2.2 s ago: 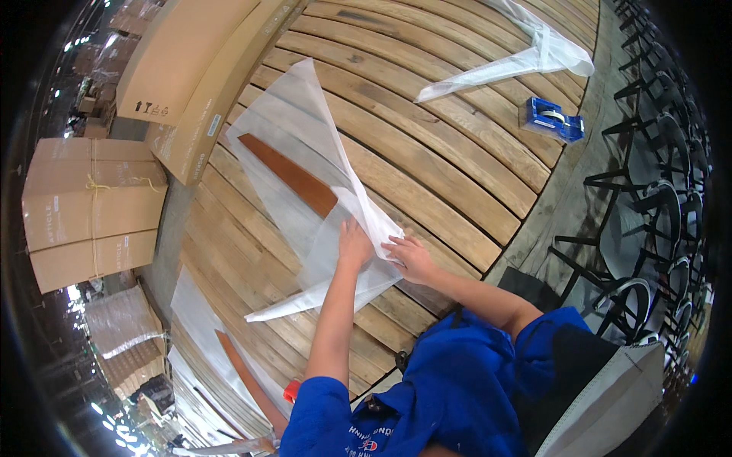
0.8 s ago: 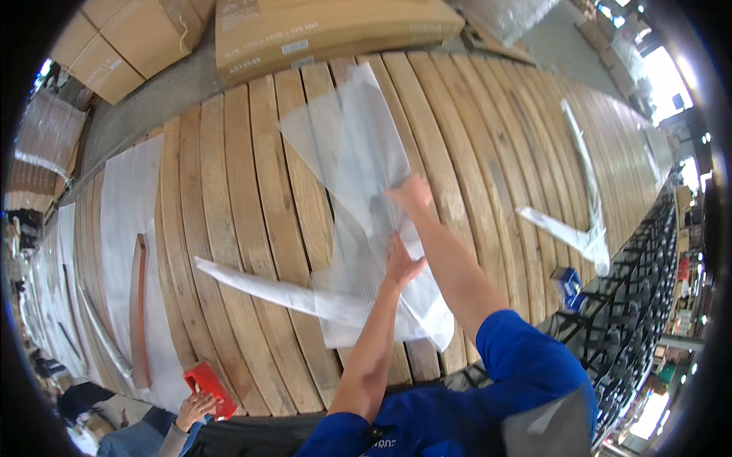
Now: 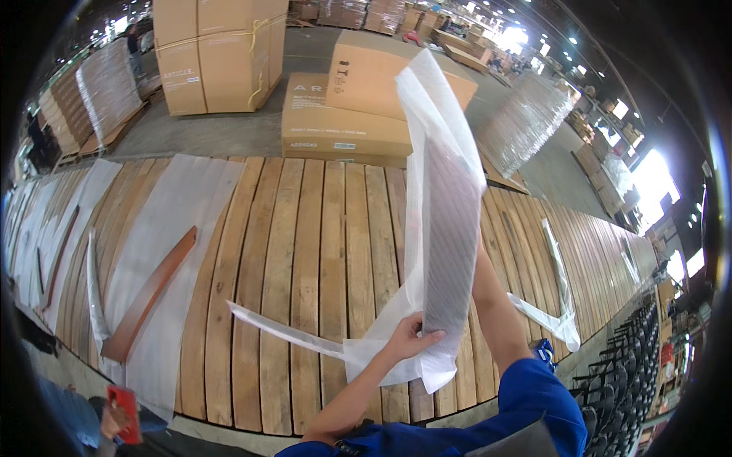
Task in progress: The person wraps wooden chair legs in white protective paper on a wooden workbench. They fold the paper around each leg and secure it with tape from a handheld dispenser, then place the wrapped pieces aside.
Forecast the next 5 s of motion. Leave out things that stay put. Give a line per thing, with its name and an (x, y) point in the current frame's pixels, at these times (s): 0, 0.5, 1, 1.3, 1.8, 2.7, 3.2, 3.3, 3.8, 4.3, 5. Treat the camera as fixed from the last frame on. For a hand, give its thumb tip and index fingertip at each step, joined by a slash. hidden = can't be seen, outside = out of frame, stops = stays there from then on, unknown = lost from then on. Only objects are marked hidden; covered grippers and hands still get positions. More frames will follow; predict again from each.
V-shaped wooden chair leg: (446, 286) (423, 309) (467, 349) (527, 380) (429, 405) outside (469, 390) (435, 381) (383, 385) (467, 393) (527, 431)
white wrapping sheet: (440, 217) (379, 229) (430, 228) (432, 277) (372, 280) (372, 328) (433, 383) (415, 378) (339, 389) (380, 396) (394, 431)
blue tape dispenser: (544, 352) (544, 352) (544, 352) (544, 352) (544, 352) (544, 352) (544, 352) (544, 352) (531, 356) (489, 371) (482, 372)
left hand: (437, 331)/(437, 320) (424, 359)/(421, 338) (430, 344)/(418, 318) (440, 328)/(415, 302) (387, 324)/(389, 296) (413, 391)/(380, 345) (343, 386)/(293, 348) (320, 384)/(265, 356) (246, 421)/(211, 369) (332, 429)/(254, 387) outside/(275, 432)
right hand: (438, 210)/(427, 207) (379, 162)/(353, 164) (551, 208)/(534, 206) (483, 355)/(487, 342) (446, 378)/(447, 367) (431, 357)/(422, 348) (412, 430)/(412, 419) (445, 404)/(448, 391) (522, 364)/(533, 346) (478, 366)/(492, 361) (479, 383)/(476, 389)

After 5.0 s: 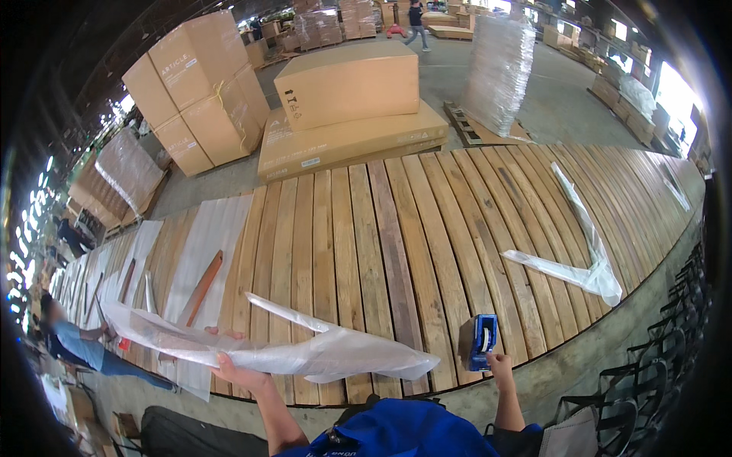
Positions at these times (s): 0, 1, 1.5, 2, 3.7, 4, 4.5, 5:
V-shaped wooden chair leg: (303, 356) (230, 387) (233, 385) (328, 302) (400, 340) stops
white wrapping sheet: (280, 356) (219, 386) (238, 376) (354, 252) (408, 335) (408, 327) (410, 329) (397, 331)
left hand: (221, 353)/(197, 330) (227, 398)/(205, 367) (264, 401)/(246, 373) (267, 275)/(267, 236) (375, 350)/(369, 343) (376, 344)/(373, 341) (385, 367)/(378, 360) (374, 357)/(371, 353)
right hand: (490, 354)/(487, 361) (278, 364)/(290, 372) (262, 398)/(286, 387) (356, 345)/(375, 319) (412, 310)/(421, 310) (411, 358)/(413, 347) (387, 377)/(389, 366) (395, 386)/(390, 370)

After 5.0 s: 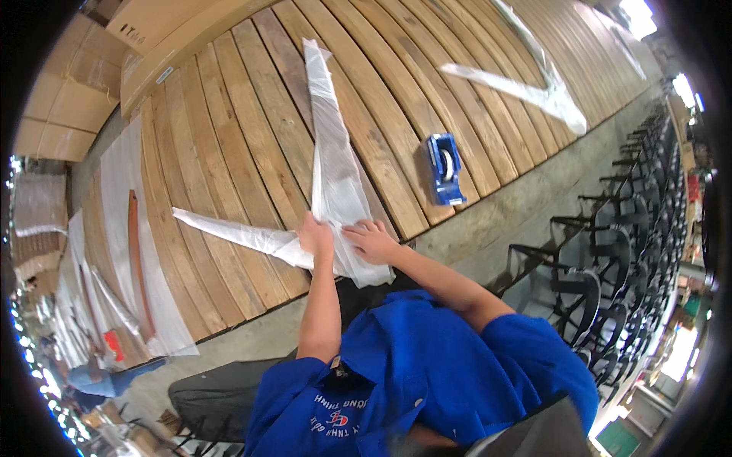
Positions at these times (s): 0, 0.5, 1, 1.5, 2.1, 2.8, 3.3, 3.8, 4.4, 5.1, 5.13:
V-shaped wooden chair leg: (340, 203) (340, 203) (340, 203) (340, 203) (340, 203) (340, 203) (340, 203) (344, 194) (349, 201) (616, 291) (622, 295)
white wrapping sheet: (337, 183) (341, 182) (339, 183) (340, 187) (345, 165) (352, 180) (354, 184) (353, 170) (349, 161) (638, 260) (647, 266)
left hand: (321, 223)/(315, 220) (341, 226)/(332, 224) (340, 235)/(332, 223) (340, 234)/(331, 224) (349, 240)/(338, 229) (353, 247)/(344, 230) (323, 260)/(312, 243) (275, 232)/(257, 252) (271, 236)/(251, 250) (528, 266)/(498, 203) (539, 266)/(514, 201)
right hand: (356, 251)/(344, 233) (377, 251)/(371, 244) (452, 188)/(450, 195) (454, 218)/(457, 224) (323, 220)/(332, 214) (354, 220)/(376, 212) (377, 202)/(394, 196) (339, 205)/(377, 170) (340, 202)/(380, 182) (596, 275)/(617, 273) (602, 281)/(622, 281)

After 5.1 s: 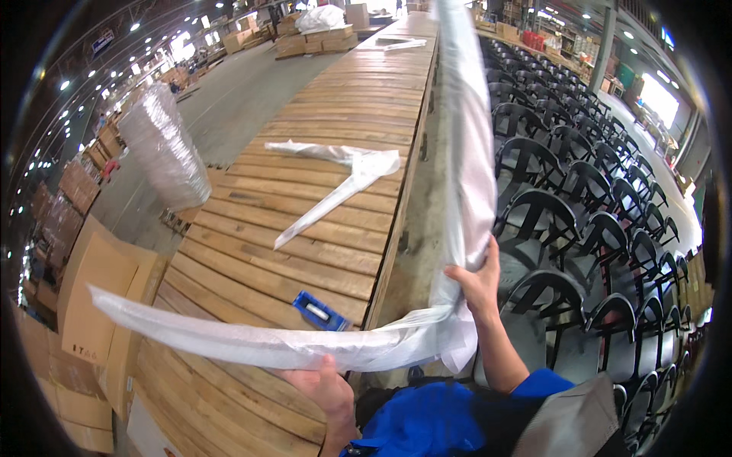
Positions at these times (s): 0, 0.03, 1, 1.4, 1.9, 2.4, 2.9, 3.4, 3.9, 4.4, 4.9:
V-shaped wooden chair leg: (467, 263) (480, 253) (403, 130) (351, 135) (352, 154) stops
white wrapping sheet: (469, 206) (485, 192) (383, 110) (335, 130) (334, 147) stops
blue tape dispenser: (320, 313) (320, 313) (320, 313) (320, 313) (320, 313) (316, 305) (317, 304) (315, 362) outside outside outside
left hand: (332, 358)/(279, 343) (345, 348)/(289, 331) (349, 237)/(341, 239) (326, 210)/(323, 220) (335, 225)/(335, 233) (532, 45)/(441, 42) (653, 398)/(534, 372) (402, 456)/(399, 456) outside outside unknown
right hand: (450, 271)/(483, 232) (463, 266)/(496, 227) (408, 149)/(416, 121) (361, 149)/(361, 132) (337, 188)/(332, 175) (304, 300)/(306, 290) (301, 309)/(301, 284) (315, 370)/(299, 344) outside outside outside

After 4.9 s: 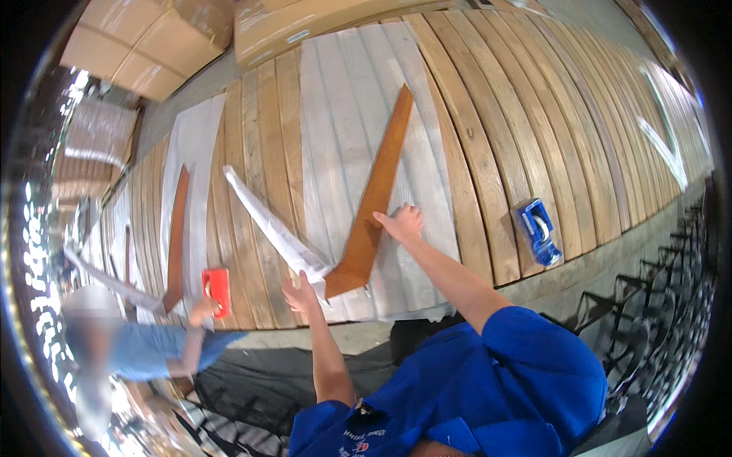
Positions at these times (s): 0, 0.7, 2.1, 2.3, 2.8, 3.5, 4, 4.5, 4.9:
V-shaped wooden chair leg: (366, 234) (373, 211) (343, 123) stops
white wrapping sheet: (377, 171) (377, 171) (378, 160) (370, 156) (373, 143) (367, 140) (362, 127) (369, 132) (377, 139)
left hand: (307, 272)/(291, 281) (296, 246)/(284, 257) (328, 283)/(332, 279) (300, 244)/(307, 240) (340, 192)/(332, 177) (368, 164)/(369, 151) (364, 168)/(366, 155) (371, 166)/(370, 155) (376, 167)/(372, 157)
right hand: (379, 220)/(411, 205) (363, 191)/(391, 178) (419, 267)/(425, 275) (412, 210)/(410, 212) (430, 167)/(443, 172) (407, 178)/(408, 180) (393, 181)/(408, 167) (417, 199)/(434, 197) (422, 170)/(424, 172)

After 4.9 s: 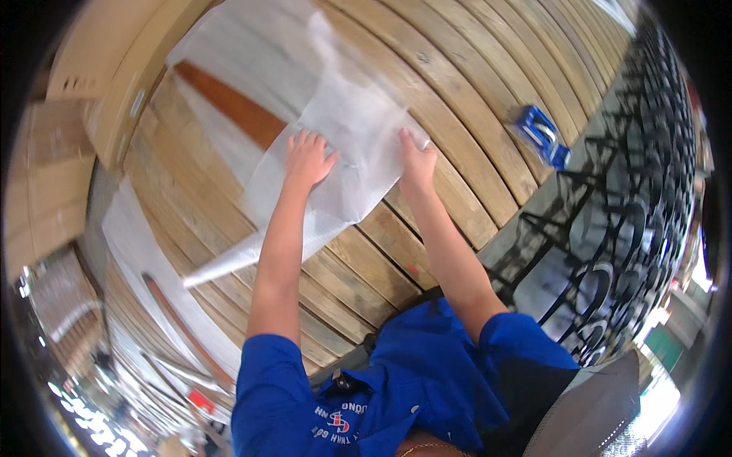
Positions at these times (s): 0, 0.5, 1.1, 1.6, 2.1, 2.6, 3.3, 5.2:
V-shaped wooden chair leg: (272, 135) (272, 135) (272, 135) (273, 152) (182, 224) (166, 375) (213, 398) (273, 453)
white wrapping sheet: (315, 120) (279, 154) (263, 142) (261, 134) (156, 160) (95, 274) (145, 382) (214, 418)
left hand: (338, 155)/(325, 146) (310, 227)/(295, 214) (326, 154)/(284, 143) (329, 155)/(282, 145) (213, 232)/(206, 190) (236, 372)/(208, 340) (254, 364)/(221, 346) (309, 394)/(268, 380)
right hand: (399, 136)/(399, 135) (370, 237)/(355, 231) (345, 210)/(341, 199) (254, 123)/(271, 88) (230, 220)/(226, 181) (95, 229)/(103, 227) unknown

